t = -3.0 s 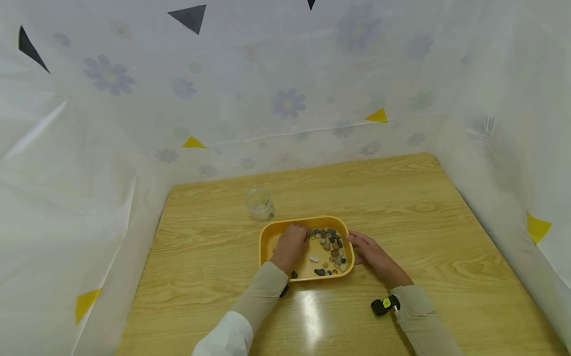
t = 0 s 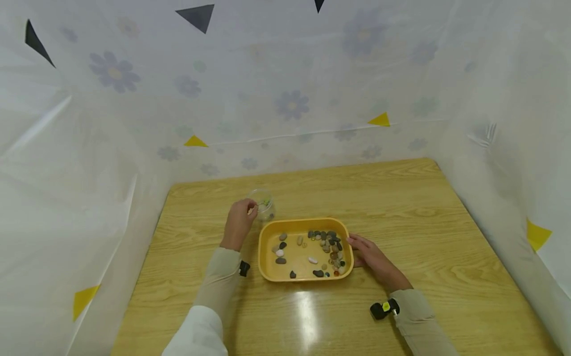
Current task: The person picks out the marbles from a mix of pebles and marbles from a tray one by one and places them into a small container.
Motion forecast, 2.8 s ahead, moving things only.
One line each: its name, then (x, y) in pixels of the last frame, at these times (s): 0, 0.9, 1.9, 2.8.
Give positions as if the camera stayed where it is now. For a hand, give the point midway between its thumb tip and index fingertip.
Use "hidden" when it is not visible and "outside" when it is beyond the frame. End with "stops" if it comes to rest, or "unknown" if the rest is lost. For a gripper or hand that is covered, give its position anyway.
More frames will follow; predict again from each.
left hand: (260, 207) (263, 207) (289, 230) (312, 238)

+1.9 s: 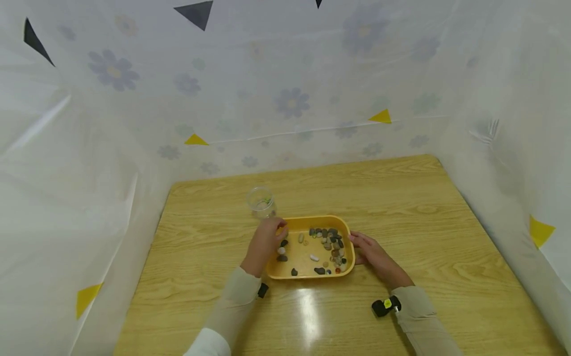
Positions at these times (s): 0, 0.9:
left hand: (290, 228) (313, 236)

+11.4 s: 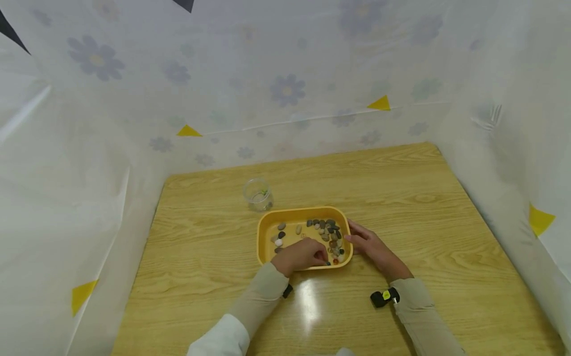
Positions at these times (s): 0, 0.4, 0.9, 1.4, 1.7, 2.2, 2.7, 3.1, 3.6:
dark blue marble: (327, 263) hidden hidden hidden hidden hidden hidden (302, 241) (281, 231)
left hand: (330, 264) (333, 264) (336, 264) (336, 264) (335, 265) (334, 265) (326, 256) (305, 244) (283, 234)

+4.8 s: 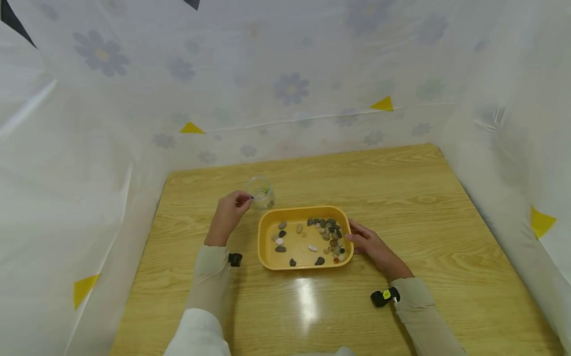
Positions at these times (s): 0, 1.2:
dark blue marble: (252, 198) (265, 206)

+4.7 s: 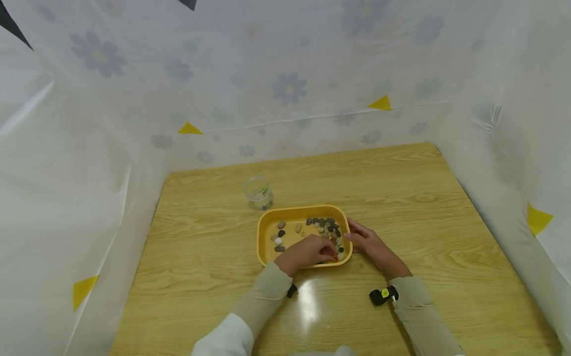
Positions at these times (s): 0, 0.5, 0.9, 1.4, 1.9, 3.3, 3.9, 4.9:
red marble: (335, 259) (336, 259) (336, 259) (336, 259) (336, 259) (309, 260) (312, 261) (267, 210)
left hand: (338, 259) (340, 261) (341, 262) (341, 262) (341, 262) (313, 259) (315, 262) (268, 213)

